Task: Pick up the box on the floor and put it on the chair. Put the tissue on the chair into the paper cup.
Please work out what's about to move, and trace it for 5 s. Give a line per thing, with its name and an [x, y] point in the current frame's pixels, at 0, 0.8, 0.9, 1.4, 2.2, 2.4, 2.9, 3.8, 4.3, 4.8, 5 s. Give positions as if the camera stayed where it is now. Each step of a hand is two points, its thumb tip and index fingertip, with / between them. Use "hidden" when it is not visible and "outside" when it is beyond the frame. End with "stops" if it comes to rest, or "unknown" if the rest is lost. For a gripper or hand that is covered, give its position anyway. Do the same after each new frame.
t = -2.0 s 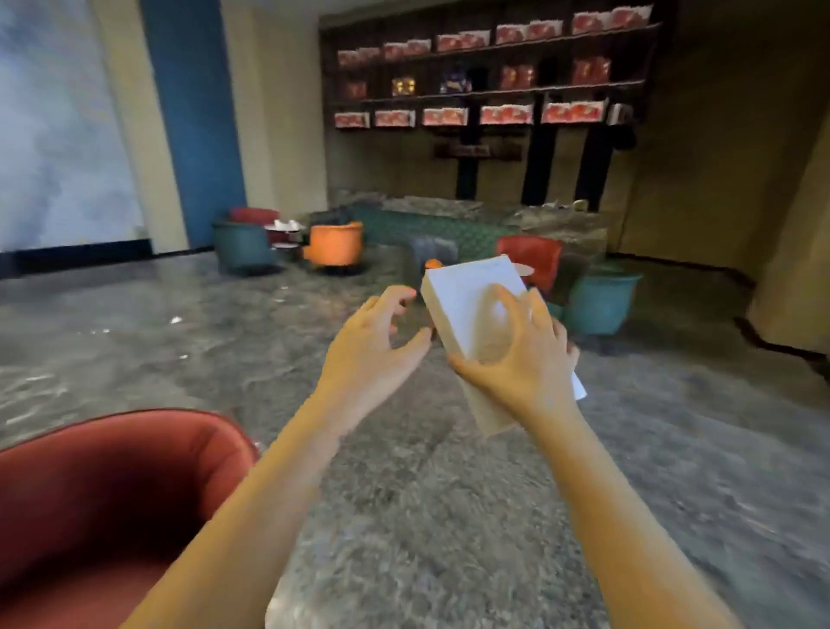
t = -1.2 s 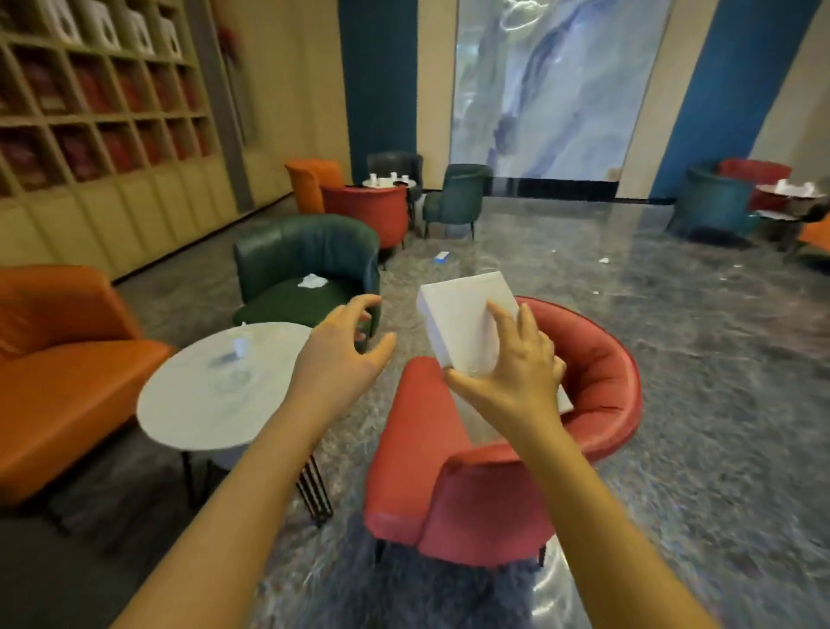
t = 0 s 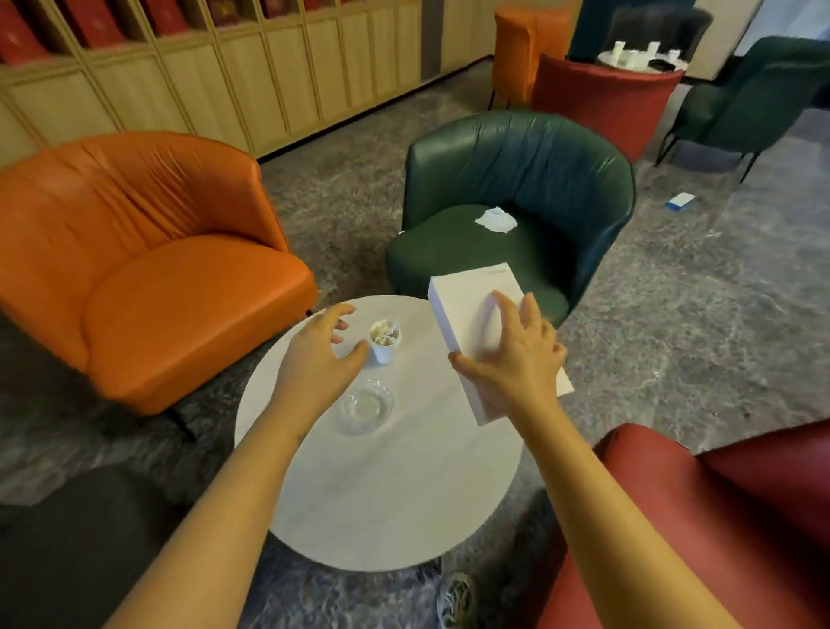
white cardboard box: [497, 341] [457, 304] [458, 301] [520, 241] [560, 186] [541, 198] [535, 239] stops
white paper cup stuffed with paper: [384, 341] [384, 341] [384, 341] [439, 258] [495, 176] [489, 192] [489, 228] stops
white tissue sheet: [495, 220] [495, 220] [495, 220] [495, 220] [495, 220] [495, 220] [495, 220] [487, 225] [496, 190] [480, 202] [485, 207]
left hand: [366, 335]/[355, 303] [398, 330]/[368, 305] [403, 337]/[368, 312] [452, 263]/[428, 244] [503, 183]/[489, 167] [495, 199]/[483, 185] [495, 235]/[483, 221] [497, 203]/[481, 201] [505, 199]/[493, 188] [479, 206]/[478, 200] [485, 216]/[484, 207]
right hand: [450, 348]/[496, 288] [434, 322]/[451, 286] [435, 321]/[448, 286] [502, 261]/[507, 233] [540, 197]/[557, 181] [524, 207]/[541, 193] [520, 248]/[538, 237] [496, 228]/[496, 225] [501, 194]/[498, 189] [505, 198]/[501, 192] [510, 202]/[505, 198]

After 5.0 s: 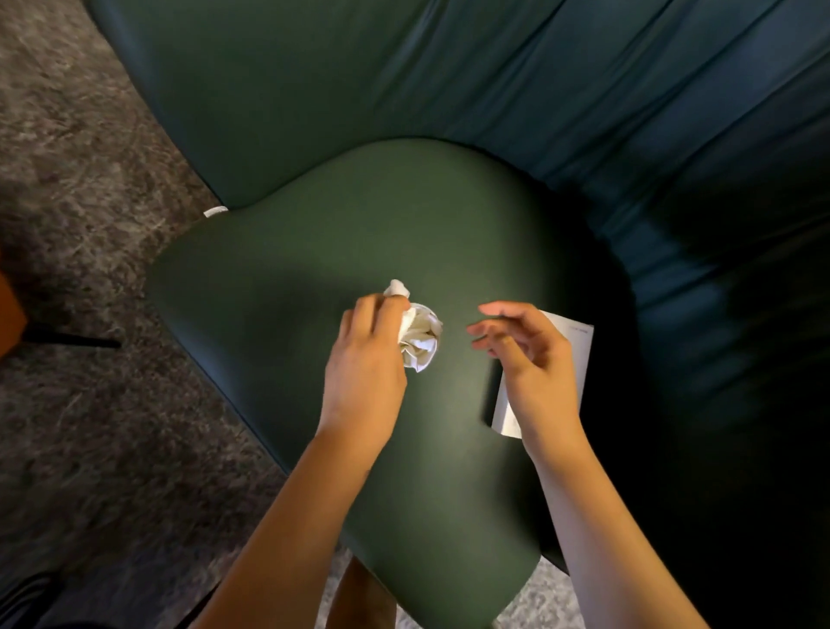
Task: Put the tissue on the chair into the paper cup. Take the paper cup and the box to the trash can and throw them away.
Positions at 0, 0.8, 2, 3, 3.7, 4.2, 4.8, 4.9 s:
white tissue sheet: [399, 305] [414, 296] hidden hidden hidden hidden hidden hidden
left hand: [385, 350]/[400, 299] [432, 354]/[429, 304] unknown
right hand: [489, 332]/[476, 312] [495, 385]/[561, 345] unknown

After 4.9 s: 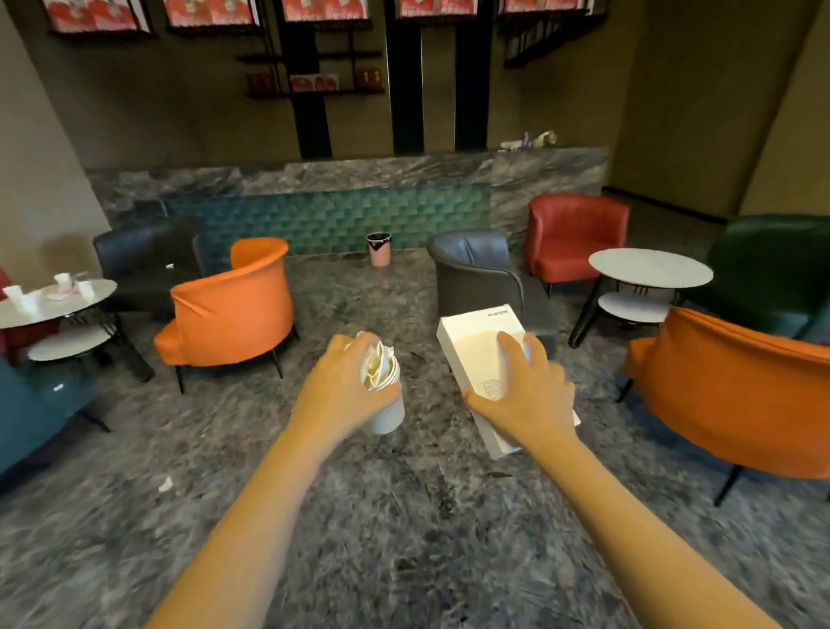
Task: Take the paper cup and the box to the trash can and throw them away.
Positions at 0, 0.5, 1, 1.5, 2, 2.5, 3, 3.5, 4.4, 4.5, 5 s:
white cardboard box: [501, 379] [358, 243] [356, 205] [367, 183] [369, 175] [374, 173] [378, 190] [381, 225] [373, 202] [373, 202] hidden
white paper cup stuffed with paper: [383, 388] [295, 267] [324, 216] [343, 192] [350, 179] [359, 177] [366, 191] [373, 223] hidden hidden hidden
white tissue sheet: hidden hidden [318, 203] [338, 182] [347, 172] [357, 171] [364, 188] [370, 222] hidden hidden hidden
left hand: [396, 383]/[384, 362] [301, 265]/[295, 252] [327, 215]/[324, 206] [346, 190]/[343, 184] [353, 178]/[351, 174] [361, 176]/[360, 173] [368, 191]/[366, 189] [374, 223]/[371, 222] [360, 191]/[357, 190] [355, 184]/[351, 183] [336, 160]/[331, 157]
right hand: [464, 388]/[500, 333] [348, 262]/[365, 240] [351, 217]/[365, 204] [363, 193]/[372, 184] [365, 183]/[373, 176] [370, 180]/[377, 174] [374, 193]/[380, 189] [376, 224]/[382, 224] [363, 190]/[363, 190] [359, 184]/[358, 184] [337, 160]/[334, 158]

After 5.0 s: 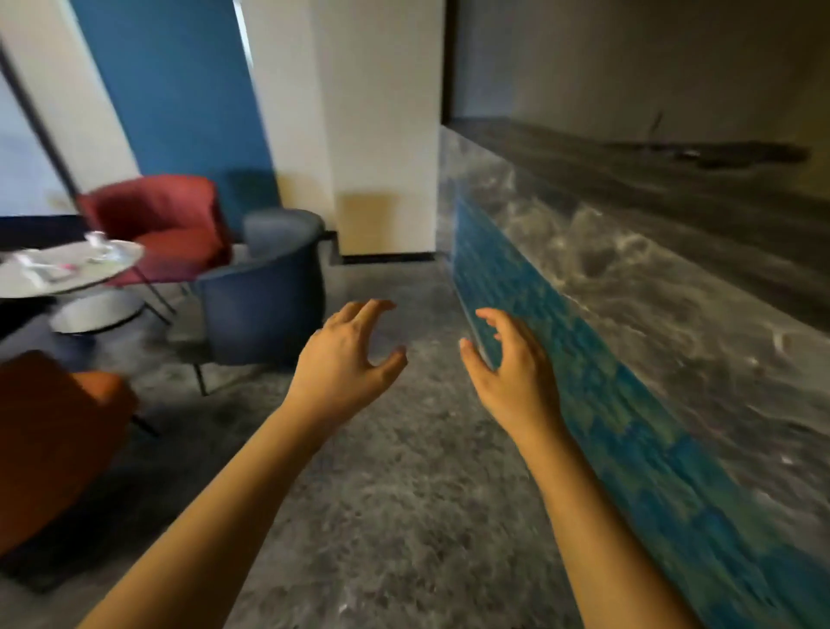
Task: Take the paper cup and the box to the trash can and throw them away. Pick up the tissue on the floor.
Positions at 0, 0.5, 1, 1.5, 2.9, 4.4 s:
left hand: [408, 345]/[394, 296] outside unknown
right hand: [462, 342]/[478, 313] outside unknown

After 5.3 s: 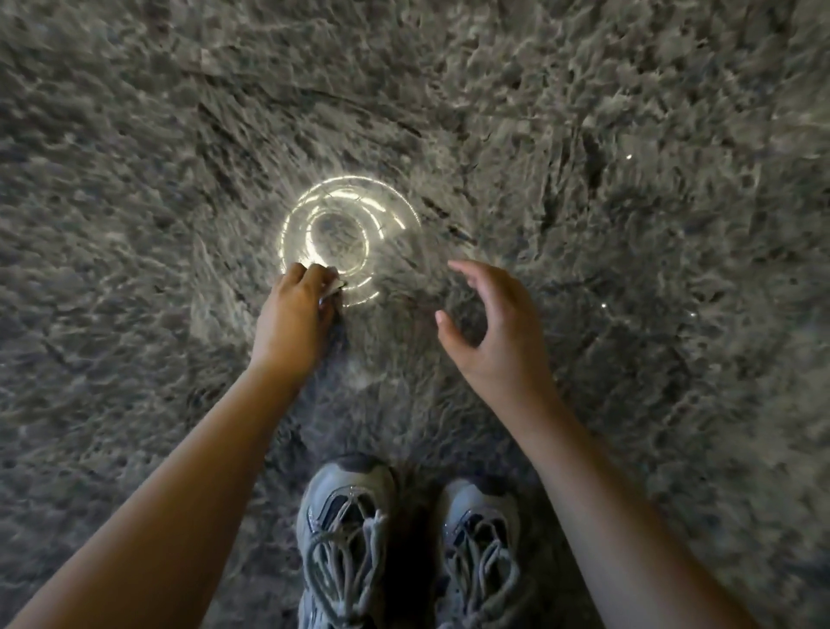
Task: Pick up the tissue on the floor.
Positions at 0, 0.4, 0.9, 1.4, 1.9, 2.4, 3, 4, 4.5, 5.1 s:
small tissue scrap: [332, 287] [451, 249] hidden hidden outside outside hidden outside outside hidden
left hand: [329, 297]/[329, 277] [450, 261]/[455, 230] unknown
right hand: [438, 312]/[450, 265] [639, 331]/[687, 224] unknown

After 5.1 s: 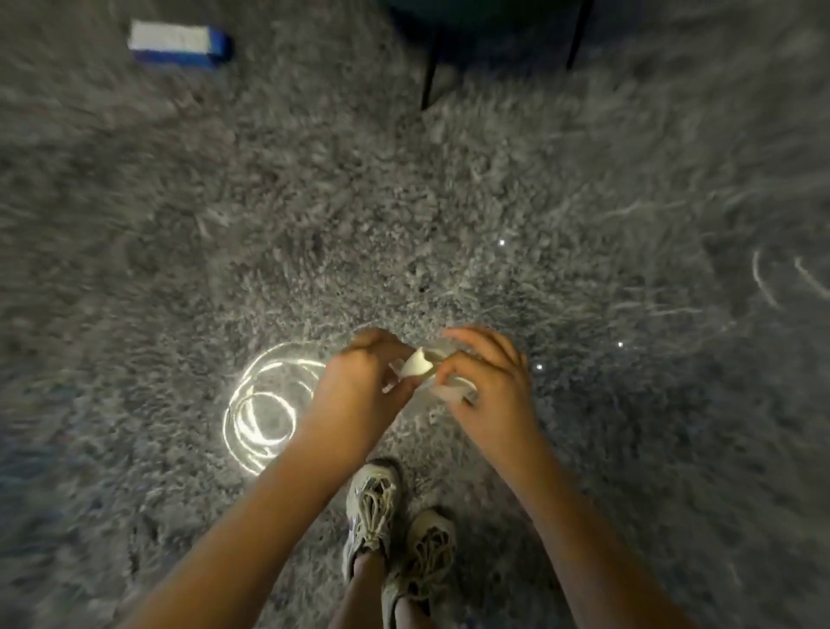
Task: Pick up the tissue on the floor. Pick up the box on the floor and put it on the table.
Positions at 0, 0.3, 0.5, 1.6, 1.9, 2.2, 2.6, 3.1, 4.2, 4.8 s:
small tissue scrap: [414, 366] [222, 152] hidden outside outside outside [144, 35] [145, 26] outside outside
crumpled tissue piece: [437, 364] [275, 128] hidden outside outside [162, 6] [173, 29] [166, 32] outside outside
flat square tissue scrap: [451, 392] [314, 178] hidden outside outside [159, 16] [174, 41] [167, 40] outside outside
blue and white box: [178, 44] [178, 44] [178, 44] [178, 44] [178, 44] [178, 44] [178, 44] [174, 48] outside outside
left hand: [420, 381]/[417, 362] [227, 193]/[236, 140] unknown
right hand: [443, 391]/[442, 382] [257, 203]/[264, 94] unknown

